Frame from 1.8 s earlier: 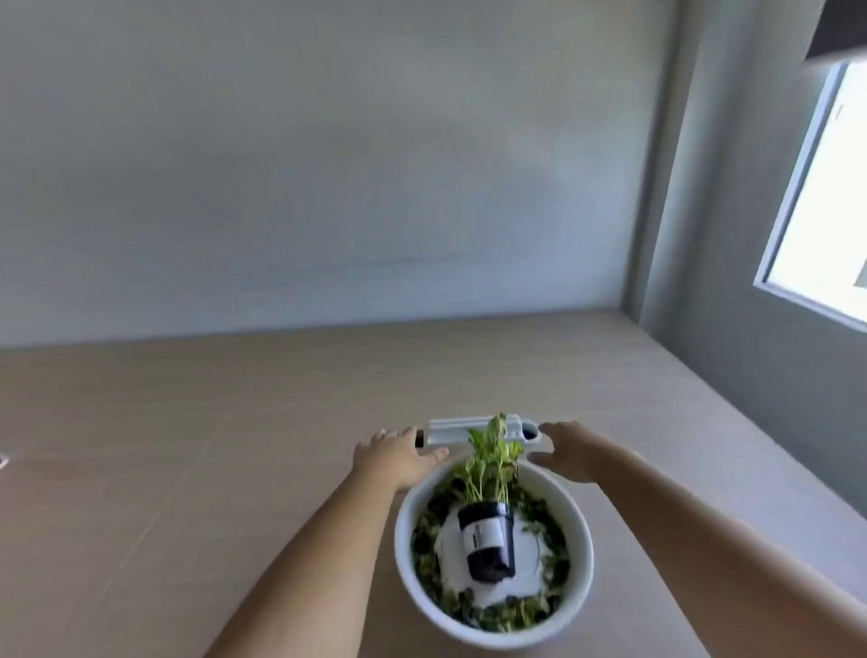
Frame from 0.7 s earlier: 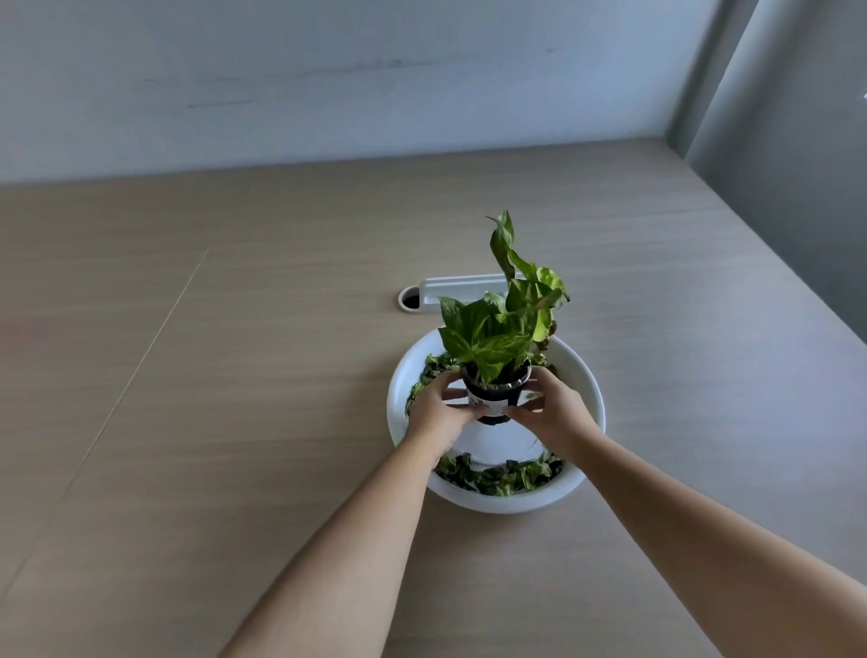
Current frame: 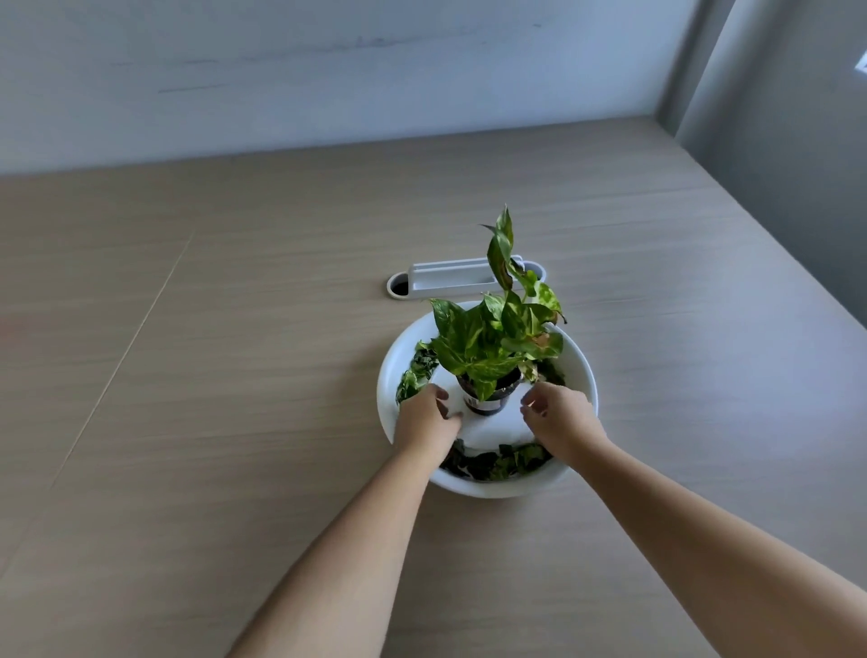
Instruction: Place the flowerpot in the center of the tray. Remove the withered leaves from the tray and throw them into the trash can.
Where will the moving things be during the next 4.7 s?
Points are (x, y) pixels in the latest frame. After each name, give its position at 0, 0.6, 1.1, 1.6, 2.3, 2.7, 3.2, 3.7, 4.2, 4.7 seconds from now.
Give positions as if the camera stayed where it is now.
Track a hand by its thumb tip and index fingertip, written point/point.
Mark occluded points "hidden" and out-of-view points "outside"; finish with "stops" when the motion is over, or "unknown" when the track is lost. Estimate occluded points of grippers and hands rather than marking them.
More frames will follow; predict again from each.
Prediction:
bunch of withered leaves: (466, 463) (472, 463) (452, 437) (545, 452) outside outside hidden hidden hidden hidden
bunch of withered leaves: (523, 459) (504, 463) (516, 436) (638, 460) hidden outside hidden hidden hidden hidden
bunch of withered leaves: hidden hidden hidden hidden hidden hidden hidden hidden (558, 490) (485, 464)
left hand: (461, 412)/(447, 395) (447, 451)/(458, 446) (438, 431)/(447, 430) (532, 454)/(532, 447) outside outside outside outside (486, 521)/(488, 516) (457, 464)/(448, 437)
right hand: (525, 404)/(523, 398) (523, 455)/(509, 450) (534, 426)/(519, 427) (640, 455)/(652, 460) unknown

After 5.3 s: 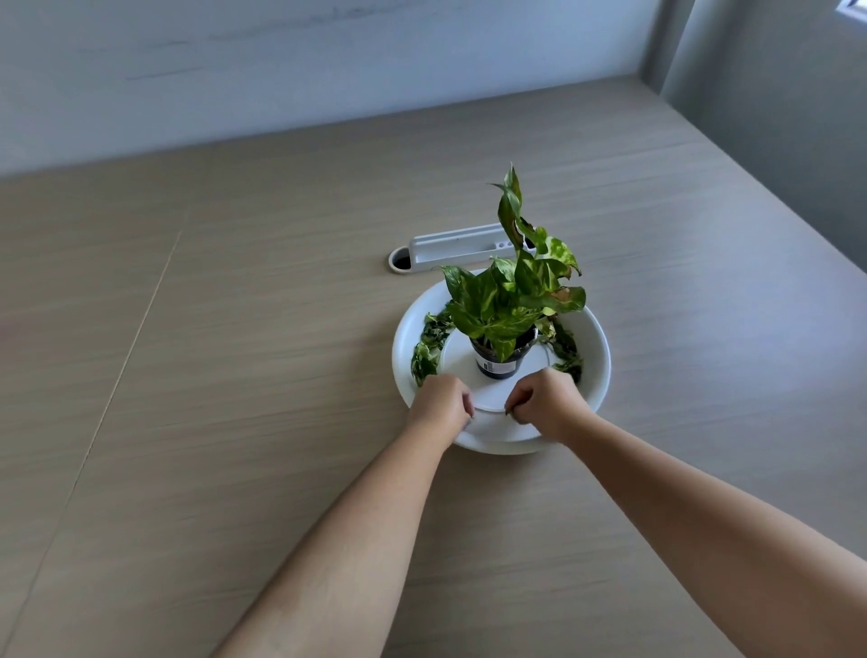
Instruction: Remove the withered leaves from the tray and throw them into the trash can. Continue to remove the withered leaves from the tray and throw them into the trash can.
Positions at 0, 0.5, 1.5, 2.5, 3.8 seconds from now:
bunch of withered leaves: (466, 418) (490, 414) outside hidden hidden
bunch of withered leaves: (515, 410) (563, 404) outside hidden hidden
left hand: (460, 411)/(469, 414) (503, 404)/(500, 397) outside outside (454, 436)/(454, 420)
right hand: (526, 412)/(510, 413) (574, 405)/(568, 395) outside outside (546, 451)/(526, 438)

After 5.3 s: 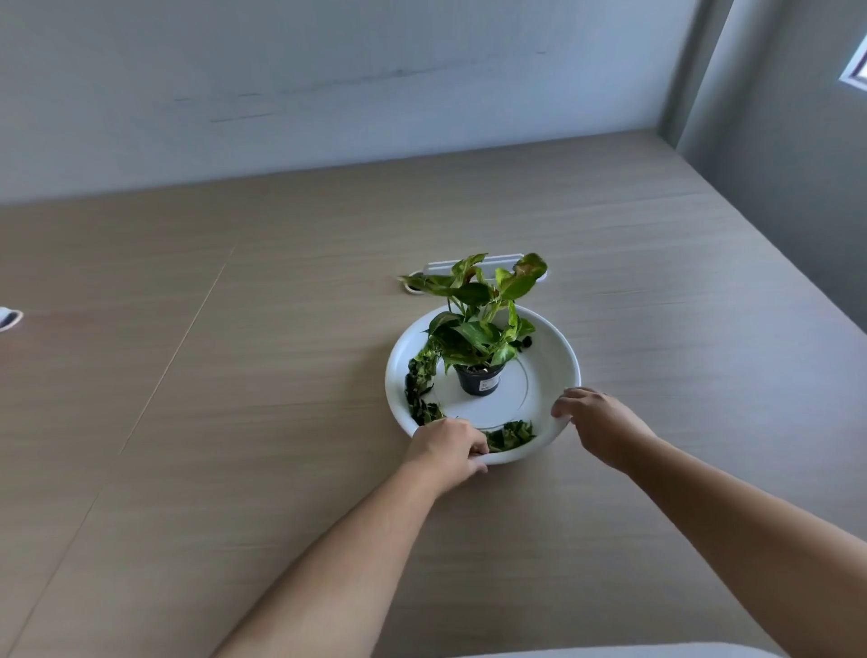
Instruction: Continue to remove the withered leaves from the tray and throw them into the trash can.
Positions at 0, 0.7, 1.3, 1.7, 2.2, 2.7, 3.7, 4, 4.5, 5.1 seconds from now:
bunch of withered leaves: (497, 440) (472, 441) (454, 421) (548, 439) outside outside hidden hidden hidden hidden
bunch of withered leaves: (520, 431) (499, 440) (506, 410) (623, 431) outside outside hidden hidden hidden hidden
bunch of withered leaves: hidden hidden hidden hidden hidden hidden hidden hidden (500, 433) (482, 436)
left hand: (489, 462)/(484, 449) (451, 436)/(461, 433) (443, 414)/(449, 414) (537, 436)/(540, 436) outside outside outside (826, 556)/(812, 549) (453, 445)/(448, 435) (460, 438)/(464, 417)
right hand: (591, 418)/(554, 417) (510, 435)/(503, 431) (528, 406)/(516, 412) (629, 430)/(624, 433) outside outside outside outside (557, 449)/(546, 440) (489, 445)/(487, 424)

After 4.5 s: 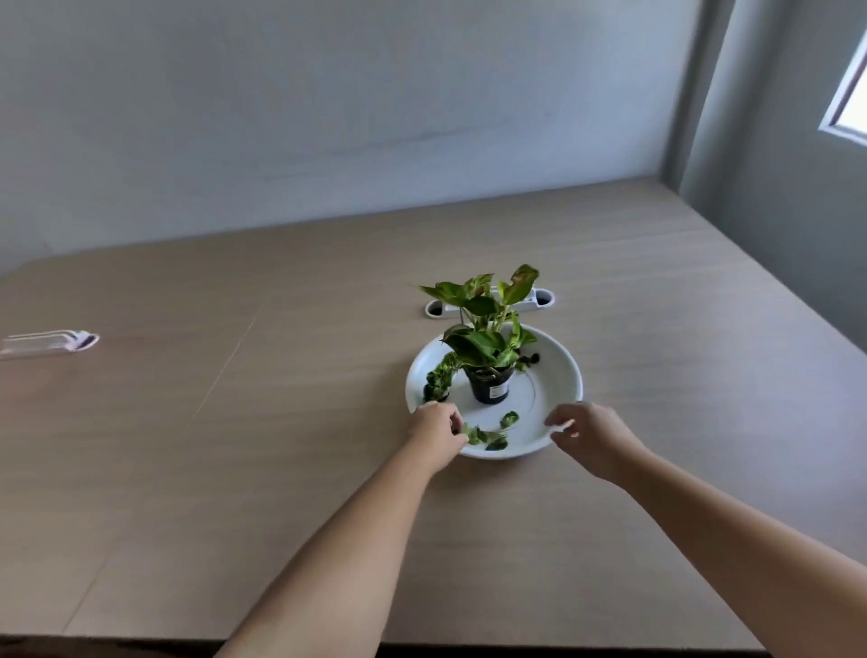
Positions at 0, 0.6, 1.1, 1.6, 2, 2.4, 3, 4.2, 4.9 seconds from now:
bunch of withered leaves: (475, 436) (474, 435) (475, 432) (441, 413) (446, 416) (541, 434) outside hidden hidden
bunch of withered leaves: (505, 425) (491, 435) (504, 422) (485, 437) (491, 416) (611, 424) hidden hidden hidden
left hand: (463, 436)/(460, 429) (472, 438)/(476, 420) (463, 428)/(477, 434) (443, 407)/(445, 403) (449, 412)/(451, 410) (543, 431)/(548, 428) outside outside (581, 454)/(575, 449)
right hand: (556, 438)/(546, 431) (498, 445)/(497, 427) (522, 424)/(511, 425) (499, 434)/(476, 432) (504, 421)/(498, 420) (616, 433)/(614, 432) outside outside (738, 475)/(724, 476)

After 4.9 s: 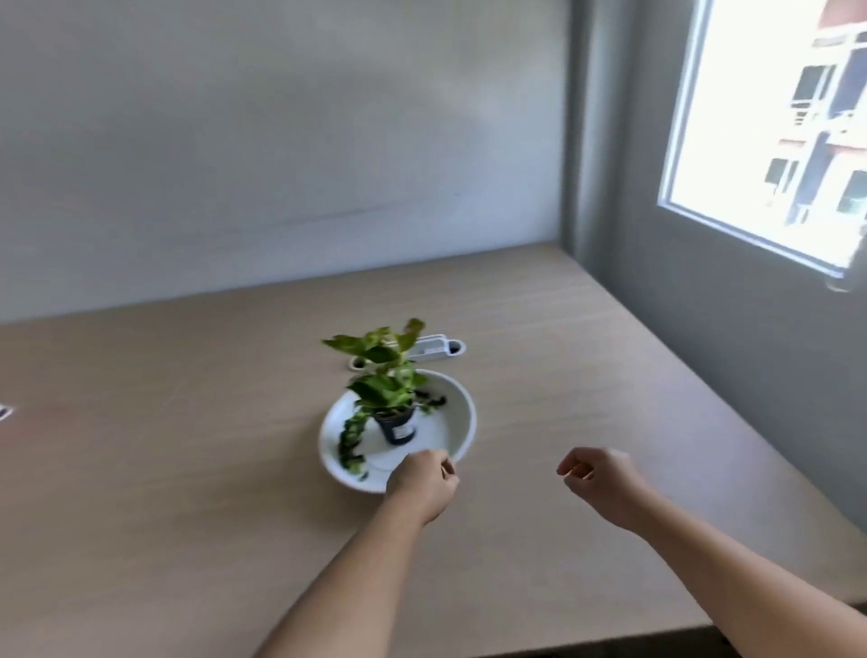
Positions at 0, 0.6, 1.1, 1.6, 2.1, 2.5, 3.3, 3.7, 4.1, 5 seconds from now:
bunch of withered leaves: hidden hidden hidden (378, 471) (394, 471) (374, 460) (670, 492) outside outside hidden
bunch of withered leaves: hidden hidden hidden (407, 473) (411, 471) (414, 451) (786, 528) outside outside hidden
left hand: (455, 477)/(454, 474) (345, 486)/(359, 477) (342, 478)/(349, 472) (370, 486)/(363, 474) (373, 465)/(390, 460) (369, 452)/(374, 451) (668, 490)/(671, 485) outside outside outside
right hand: (572, 482)/(560, 483) (423, 482)/(417, 476) (427, 484)/(419, 476) (446, 474)/(429, 474) (419, 467)/(420, 461) (430, 440)/(422, 442) (785, 534)/(794, 528) outside outside outside

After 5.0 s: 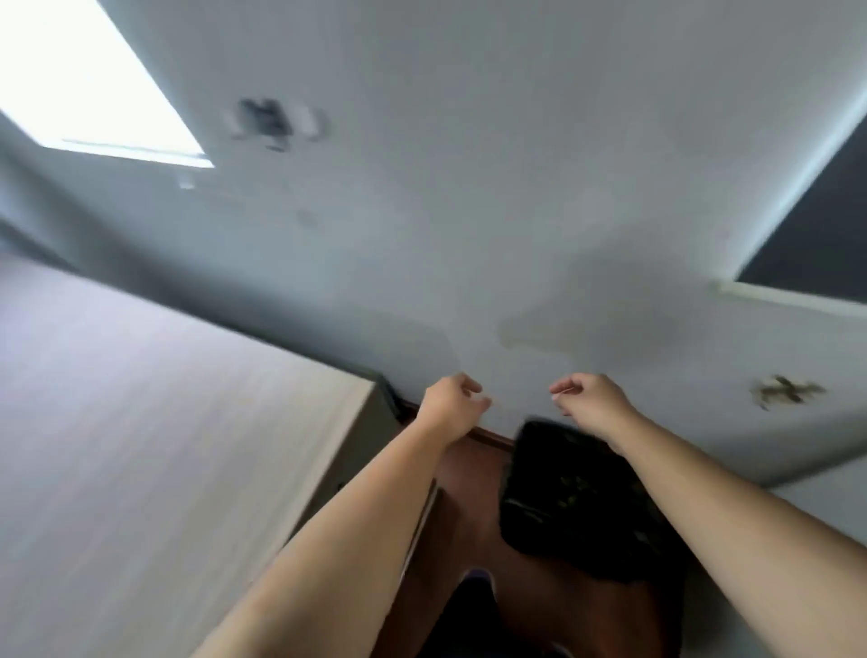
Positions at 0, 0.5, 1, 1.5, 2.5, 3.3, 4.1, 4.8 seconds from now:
bunch of withered leaves: hidden hidden outside outside outside outside outside (383, 457)
bunch of withered leaves: hidden outside outside outside outside outside outside (494, 424)
left hand: (488, 398)/(479, 392) outside outside outside outside outside outside (382, 443)/(376, 443)
right hand: (551, 403)/(551, 401) (105, 574)/(100, 581) outside outside outside outside outside (494, 427)/(490, 421)

